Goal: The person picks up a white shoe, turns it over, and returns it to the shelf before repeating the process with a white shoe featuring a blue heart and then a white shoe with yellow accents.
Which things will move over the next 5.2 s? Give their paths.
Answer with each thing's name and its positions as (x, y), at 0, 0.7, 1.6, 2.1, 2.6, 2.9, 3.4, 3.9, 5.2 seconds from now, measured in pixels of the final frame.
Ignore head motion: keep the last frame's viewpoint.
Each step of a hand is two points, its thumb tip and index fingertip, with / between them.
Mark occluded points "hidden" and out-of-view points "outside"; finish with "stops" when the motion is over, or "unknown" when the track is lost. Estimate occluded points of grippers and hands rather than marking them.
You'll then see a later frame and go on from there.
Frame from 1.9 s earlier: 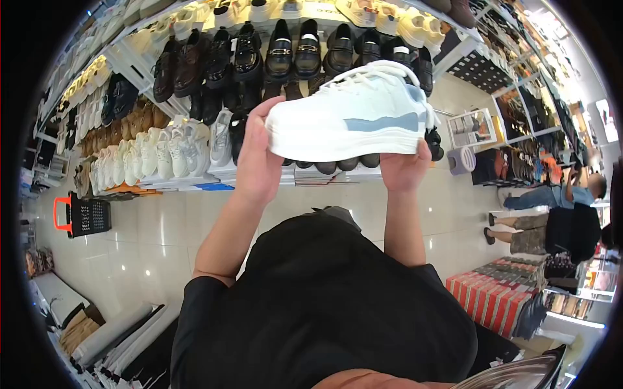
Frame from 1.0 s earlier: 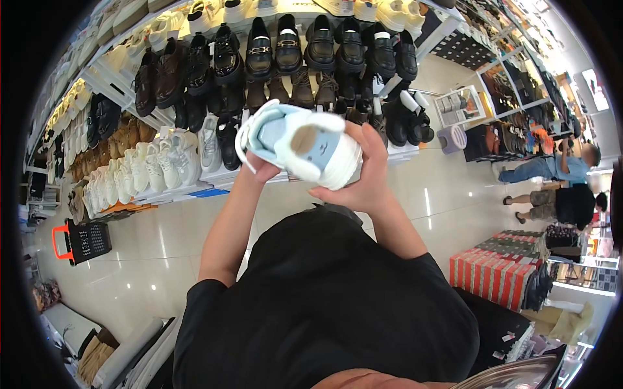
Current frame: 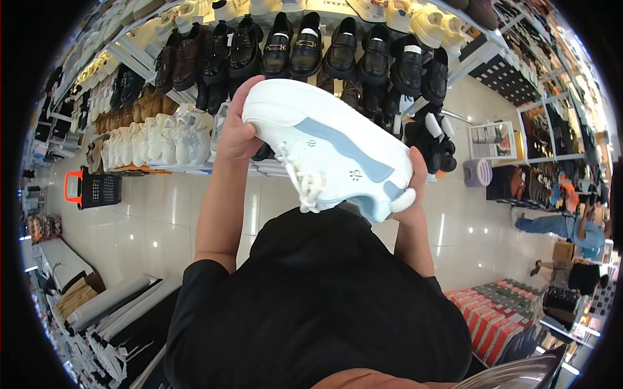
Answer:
white sneaker with light blue stripe and fluffy ears: (329, 146) (399, 105) (413, 123) (409, 111) (375, 79) (360, 71) (354, 65) (338, 73) (315, 72)
left hand: (251, 129)/(261, 77) (376, 65)/(372, 44) (359, 70)/(374, 70) (350, 55)/(362, 54) (316, 37)/(322, 34) (331, 35)/(308, 19) (336, 52)/(363, 60) (323, 48)/(351, 57) (313, 96)/(290, 47)
right hand: (379, 175)/(399, 138) (408, 160)/(422, 121) (431, 173)/(457, 132) (429, 164)/(452, 125) (403, 135)/(408, 100) (389, 120)/(385, 97) (388, 70)/(395, 50) (365, 41)/(363, 35) (356, 79)/(357, 68)

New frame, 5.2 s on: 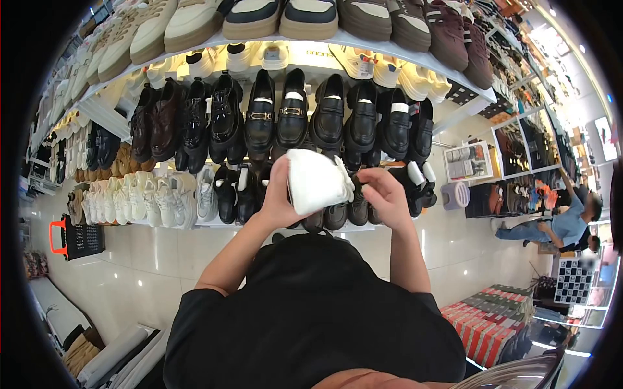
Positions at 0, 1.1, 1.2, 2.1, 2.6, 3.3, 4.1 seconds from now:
white sneaker with light blue stripe and fluffy ears: (317, 182) (296, 57) stops
white sneaker with blue heart, navy sole and heel tag: (354, 60) (319, 62) (320, 63) (359, 68) (361, 179) (356, 175) (342, 170)
left hand: (316, 205)/(290, 154) (241, 248)/(239, 247) (241, 255)/(238, 255) (269, 244)/(265, 243) (334, 147)/(348, 136) (348, 174)/(345, 149) (291, 160)/(320, 148)
right hand: (361, 193)/(360, 173) (301, 59)/(318, 51) (302, 59)/(317, 52) (378, 57)/(386, 56) (429, 187)/(424, 170) (435, 172)/(415, 156) (422, 217)/(436, 157)

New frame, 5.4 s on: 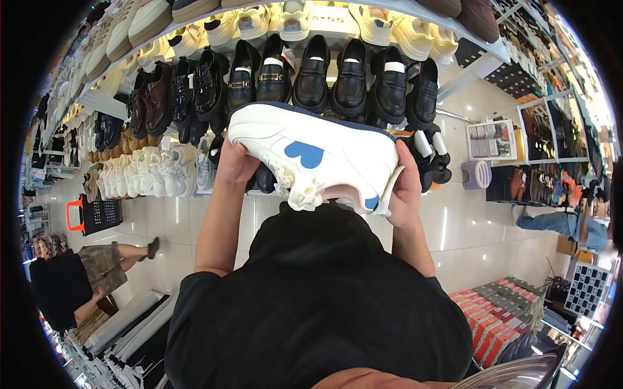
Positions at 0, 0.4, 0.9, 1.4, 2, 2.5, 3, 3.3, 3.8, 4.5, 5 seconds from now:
white sneaker with blue heart, navy sole and heel tag: (313, 153) (313, 150) (315, 147) (330, 144) (315, 130) (313, 139) (322, 140) (317, 135) (286, 147) (275, 152) (298, 142)
left hand: (241, 145)/(259, 114) (242, 150)/(249, 109) (275, 156)/(261, 108) (306, 173)/(296, 103) (255, 114)/(252, 96) (240, 118)/(265, 108) (251, 115)/(269, 107) (253, 138)/(244, 105) (224, 138)/(267, 103) (223, 131)/(278, 107) (241, 110)/(280, 101)
right hand: (372, 188)/(392, 141) (377, 197)/(425, 132) (371, 176)/(376, 127) (359, 164)/(361, 131) (430, 162)/(382, 134) (381, 209)/(391, 147) (356, 200)/(383, 135) (357, 189)/(369, 136) (365, 196)/(366, 164) (316, 219)/(318, 214) (333, 194)/(346, 131)

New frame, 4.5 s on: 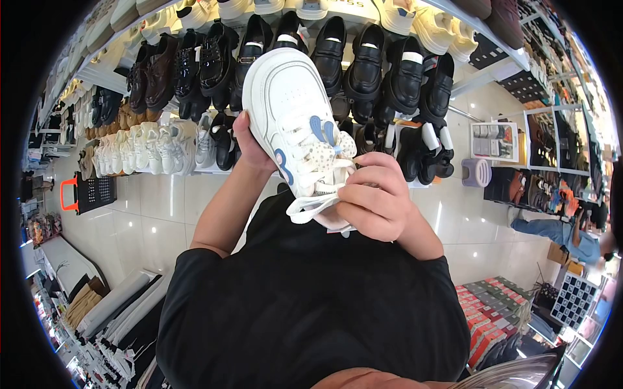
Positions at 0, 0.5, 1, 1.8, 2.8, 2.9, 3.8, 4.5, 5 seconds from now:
white sneaker with blue heart, navy sole and heel tag: (297, 131) (318, 123) (341, 106) (343, 122) (388, 145) (391, 148) (382, 137) (331, 139) (337, 93)
left hand: (237, 104)/(298, 84) (258, 84)/(300, 78) (240, 83)/(272, 66) (274, 86)/(296, 67) (409, 123)/(388, 102) (416, 129)/(395, 106) (369, 95)/(363, 91) (276, 155)/(284, 93) (251, 96)/(253, 73)
right hand: (338, 208)/(344, 203) (357, 181)/(376, 117) (390, 172)/(377, 141) (355, 155)/(354, 134) (412, 153)/(399, 141) (413, 153)/(400, 141) (429, 151)/(412, 142) (410, 161)/(385, 117) (377, 115)/(373, 105)

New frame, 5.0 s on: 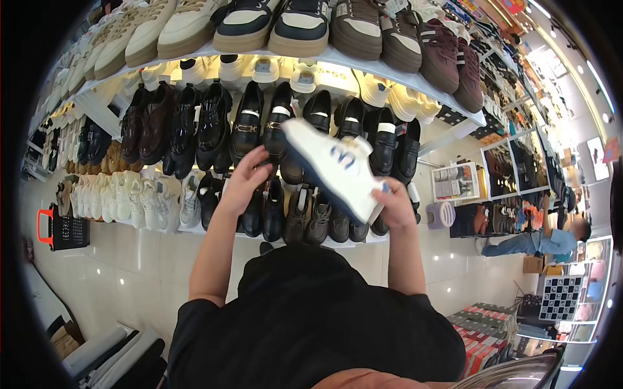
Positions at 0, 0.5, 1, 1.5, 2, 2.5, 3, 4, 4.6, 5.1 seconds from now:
white sneaker with blue heart, navy sole and heel tag: (334, 170) (343, 84) (342, 79) stops
white sneaker with blue heart and navy sole: (373, 88) (373, 88) (375, 91) (378, 93) (375, 177) (350, 198) (406, 198) (435, 202) (432, 209) (437, 207)
left hand: (267, 172)/(265, 149) (237, 261)/(230, 260) (231, 263)/(225, 263) (242, 264)/(235, 262) (302, 199)/(307, 189) (303, 181)/(307, 167) (370, 200)/(364, 181) (405, 218)/(402, 197) (393, 222)/(397, 203) (394, 218)/(407, 205)
right hand: (373, 192)/(368, 184) (342, 76)/(355, 76) (353, 71)/(369, 69) (378, 89)/(391, 90) (403, 211)/(412, 199) (399, 217)/(408, 185) (444, 211)/(441, 180) (483, 225)/(469, 187) (478, 240)/(472, 200) (477, 245)/(485, 204)

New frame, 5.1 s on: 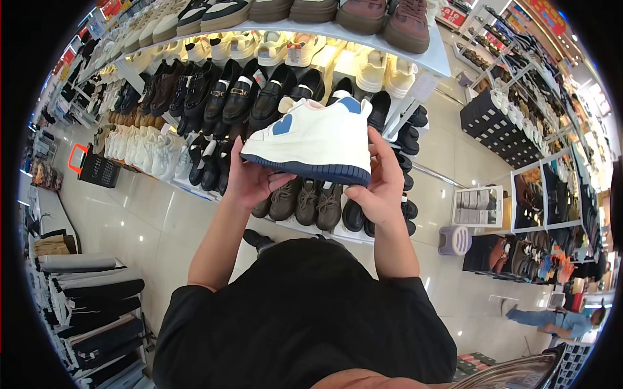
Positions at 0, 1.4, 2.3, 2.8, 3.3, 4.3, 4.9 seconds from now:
white sneaker with blue heart and navy sole: (310, 141) (337, 140) (310, 165) (292, 179) (278, 173) (248, 211) (200, 234)
left hand: (234, 137)/(281, 141) (291, 180)/(290, 139) (253, 146)/(274, 141) (250, 149)/(279, 150) (220, 154)/(238, 142) (208, 236)/(196, 195) (171, 255)/(155, 219)
right hand: (343, 190)/(368, 128) (415, 138)/(376, 115) (336, 194)/(353, 140) (324, 210)/(322, 156) (331, 178)/(321, 157) (306, 185)/(292, 181) (269, 221)/(256, 200)

